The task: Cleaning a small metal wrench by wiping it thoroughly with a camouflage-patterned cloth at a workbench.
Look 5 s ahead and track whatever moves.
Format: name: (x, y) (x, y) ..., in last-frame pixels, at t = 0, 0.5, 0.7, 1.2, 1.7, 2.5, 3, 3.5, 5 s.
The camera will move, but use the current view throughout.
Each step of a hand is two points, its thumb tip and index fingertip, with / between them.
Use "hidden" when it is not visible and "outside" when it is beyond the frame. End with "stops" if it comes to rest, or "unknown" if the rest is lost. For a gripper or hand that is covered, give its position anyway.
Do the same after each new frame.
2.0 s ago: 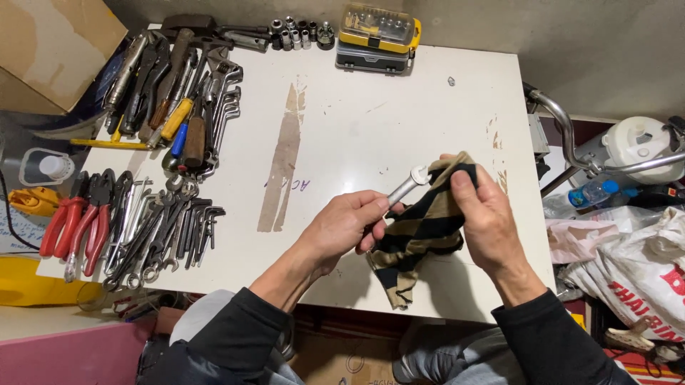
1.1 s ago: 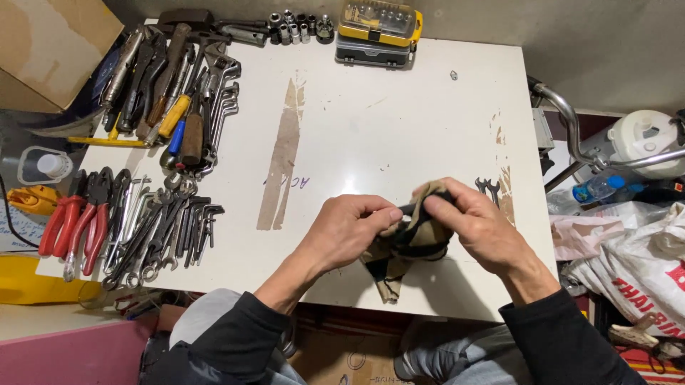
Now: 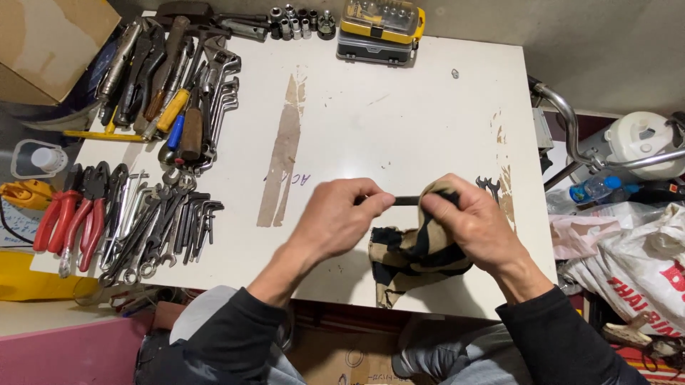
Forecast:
small open-ended wrench: (401, 200) (379, 181) (393, 191) (392, 182) (384, 180) (393, 206) (395, 210) (406, 183) (406, 214)
tan and black patterned cloth: (420, 246) (417, 229) (406, 231) (413, 229) (389, 260) (421, 190) (427, 194) (401, 217) (433, 201)
left hand: (387, 198)/(389, 210) (364, 180)/(372, 201) (378, 187)/(386, 205) (380, 189)/(390, 195) (380, 204)/(383, 185) (397, 229)/(400, 199) (397, 234)/(401, 204) (394, 232)/(400, 206) (408, 237)/(408, 210)
right hand: (422, 197)/(424, 203) (444, 175)/(448, 167) (433, 184)/(435, 159) (455, 172)/(449, 161) (401, 244)/(396, 202) (418, 183)/(417, 161) (430, 181)/(430, 161) (402, 210)/(397, 190) (436, 181)/(439, 166)

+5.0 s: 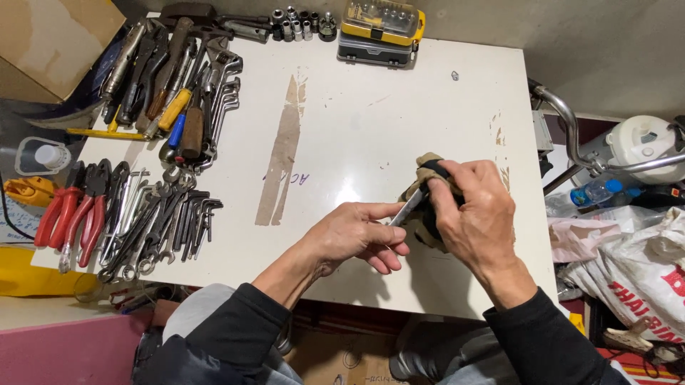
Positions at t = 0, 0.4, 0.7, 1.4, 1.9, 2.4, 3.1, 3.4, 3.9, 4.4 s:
small open-ended wrench: (401, 213) (398, 213) (393, 214) (395, 214) (394, 215) (387, 214) (389, 194) (393, 194) (390, 193) (388, 207)
tan and black patterned cloth: (428, 200) (420, 206) (410, 217) (426, 200) (416, 211) (412, 224) (405, 216) (407, 215) (428, 203) (414, 205)
left hand: (403, 235)/(404, 210) (402, 230)/(405, 209) (398, 228)/(397, 207) (397, 244)/(396, 214) (400, 239)/(403, 211) (393, 222)/(392, 205) (383, 200)/(394, 196) (387, 202)/(392, 194) (390, 209)/(387, 207) (386, 216)/(379, 217)
right hand: (432, 180)/(435, 165) (422, 188)/(423, 174) (406, 197)/(406, 182) (427, 182)/(427, 169) (416, 191)/(416, 177) (400, 201)/(403, 182) (407, 195)/(407, 177) (409, 189)/(408, 169) (433, 172)/(439, 152) (406, 195)/(402, 179)

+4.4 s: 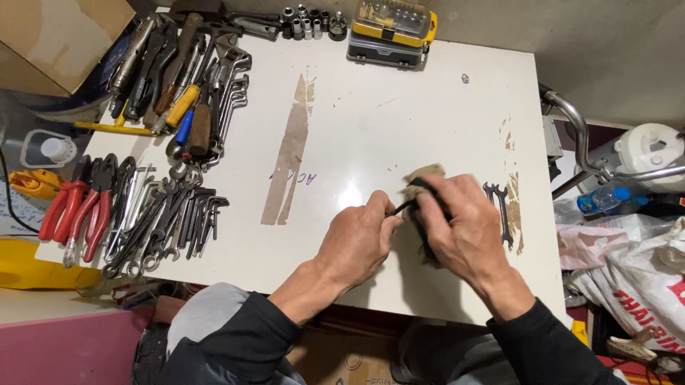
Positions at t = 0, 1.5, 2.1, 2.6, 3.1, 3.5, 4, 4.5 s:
small open-ended wrench: (398, 210) (412, 212) (405, 211) (413, 215) (420, 217) (415, 216) (413, 200) (417, 204)
tan and black patterned cloth: (425, 209) (431, 212) (424, 208) (429, 211) (443, 208) (441, 218) (450, 187) (466, 190)
left hand: (396, 219)/(389, 219) (407, 221)/(403, 233) (396, 216)/(390, 235) (390, 229)/(391, 239) (395, 231)/(402, 236) (385, 236)/(397, 240) (399, 207)/(414, 221) (401, 210)/(412, 229)
right hand: (417, 198)/(413, 182) (422, 182)/(423, 175) (414, 191)/(418, 173) (439, 177)/(427, 189) (443, 173)/(443, 179) (425, 185)/(424, 180) (443, 181)/(463, 150) (482, 162)/(482, 151)

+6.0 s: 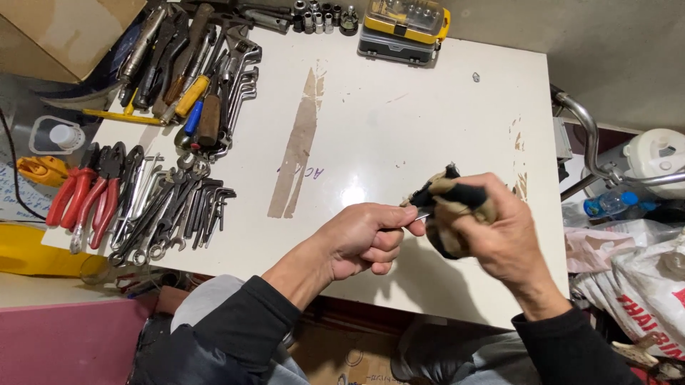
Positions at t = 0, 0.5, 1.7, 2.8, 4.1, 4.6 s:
small open-ended wrench: (420, 216) (424, 215) (419, 213) (421, 223) (430, 209) (425, 203)
tan and black patterned cloth: (453, 209) (461, 217) (444, 215) (458, 224) (469, 215) (461, 203)
left hand: (411, 212)/(417, 232) (414, 215)/(417, 236) (398, 223)/(400, 234) (410, 220)/(402, 242) (421, 212)/(415, 234) (414, 211)/(423, 231)
right hand: (437, 204)/(439, 186) (460, 190)/(451, 178) (433, 185)/(429, 189) (437, 218)/(433, 195) (462, 199)/(467, 173) (457, 197)/(458, 168)

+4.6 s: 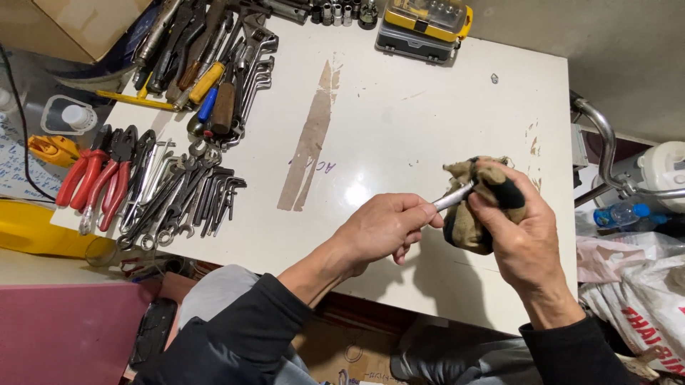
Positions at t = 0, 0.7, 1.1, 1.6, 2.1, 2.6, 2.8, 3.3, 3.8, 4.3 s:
small open-ended wrench: (443, 203) (427, 220) (413, 190) (411, 169) (418, 209) (429, 198) (428, 192) (428, 205) (427, 216) hidden
tan and black patterned cloth: (479, 205) (471, 247) (459, 244) (474, 211) (454, 195) (470, 191) (495, 188) (450, 207) (450, 215) (458, 238)
left hand: (431, 210)/(439, 231) (413, 217)/(417, 218) (434, 194)/(430, 210) (409, 176)/(426, 192) (411, 159)/(439, 218) (430, 175)/(410, 223) (432, 200)/(422, 221) (413, 218)/(410, 232) (412, 220)/(411, 234) (424, 220)/(403, 249)
right hand: (476, 198)/(478, 169) (458, 217)/(456, 200) (435, 217)/(436, 208) (455, 213)/(475, 182) (442, 200)/(454, 170) (478, 192)/(483, 167) (506, 168)/(513, 157) (448, 177)/(440, 178) (441, 193)/(442, 193) (437, 213)/(438, 238)

